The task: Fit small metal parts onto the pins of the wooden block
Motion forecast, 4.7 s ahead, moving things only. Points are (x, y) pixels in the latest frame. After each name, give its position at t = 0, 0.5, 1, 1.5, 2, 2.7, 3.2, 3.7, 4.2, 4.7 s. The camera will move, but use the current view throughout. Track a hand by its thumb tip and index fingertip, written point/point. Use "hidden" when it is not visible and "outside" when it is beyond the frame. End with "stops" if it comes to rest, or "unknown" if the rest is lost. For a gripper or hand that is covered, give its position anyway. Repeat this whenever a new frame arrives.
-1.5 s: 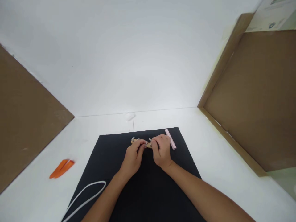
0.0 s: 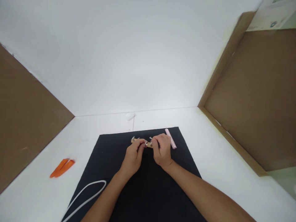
small silver metal rod: (151, 138) (150, 139) (150, 139) (149, 140) hidden hidden (151, 139) (150, 141) (153, 137) (156, 133)
right hand: (152, 142)/(150, 146) (152, 143)/(149, 147) (152, 143)/(150, 146) (152, 143)/(150, 147) (151, 144)/(150, 147) (151, 144)/(150, 148) (152, 143)/(151, 147) (152, 143)/(151, 147) (151, 143)/(150, 147) (160, 134)/(156, 138)

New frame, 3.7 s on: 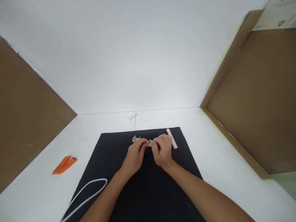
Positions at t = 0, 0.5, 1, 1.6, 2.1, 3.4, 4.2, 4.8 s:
small silver metal rod: (151, 141) (154, 136) (157, 133) (157, 133) (157, 132) (158, 131) (157, 131) hidden
left hand: (146, 143)/(150, 144) (145, 143)/(149, 143) (149, 146)/(151, 143) (148, 147)/(149, 145) (147, 144)/(148, 143) (156, 156)/(156, 144) (144, 141)/(146, 143) (145, 142)/(148, 146)
right hand: (153, 143)/(152, 147) (152, 142)/(151, 147) (161, 134)/(158, 138) (160, 133)/(157, 138) (160, 133)/(157, 138) (162, 132)/(158, 136) (160, 134)/(155, 136) (151, 145)/(148, 146)

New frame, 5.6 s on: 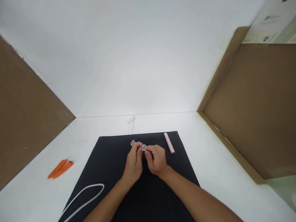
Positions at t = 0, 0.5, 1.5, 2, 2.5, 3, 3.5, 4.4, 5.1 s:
right hand: (149, 148)/(146, 149) (149, 148)/(147, 149) (151, 146)/(148, 148) (151, 147)/(148, 148) (151, 147)/(149, 150) (150, 147)/(148, 151) (151, 148)/(148, 152) (152, 147)/(150, 153) (153, 146)/(151, 151)

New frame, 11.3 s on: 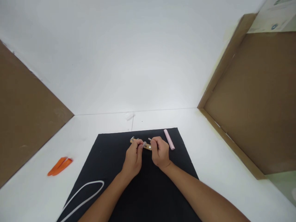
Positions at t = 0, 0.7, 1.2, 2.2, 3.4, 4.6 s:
right hand: (150, 144)/(148, 147) (151, 142)/(149, 146) (150, 144)/(148, 147) (151, 143)/(149, 147) (153, 135)/(154, 137) (149, 146)/(146, 146)

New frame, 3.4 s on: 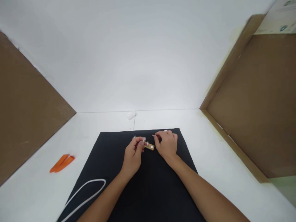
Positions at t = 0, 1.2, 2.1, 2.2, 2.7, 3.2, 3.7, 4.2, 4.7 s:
left hand: (143, 141)/(146, 140) (148, 145)/(149, 145) (127, 134)/(125, 134) (128, 134)/(127, 134) (127, 136)/(127, 131) (133, 144)/(133, 130) (134, 143)/(134, 131) (134, 143)/(134, 131) (134, 144)/(134, 135)
right hand: (156, 135)/(156, 137) (151, 145)/(149, 146) (152, 141)/(151, 142) (152, 142)/(151, 143) (152, 143)/(151, 143) (151, 144)/(151, 144) (151, 146)/(151, 146) (152, 147)/(153, 147) (161, 139)/(161, 136)

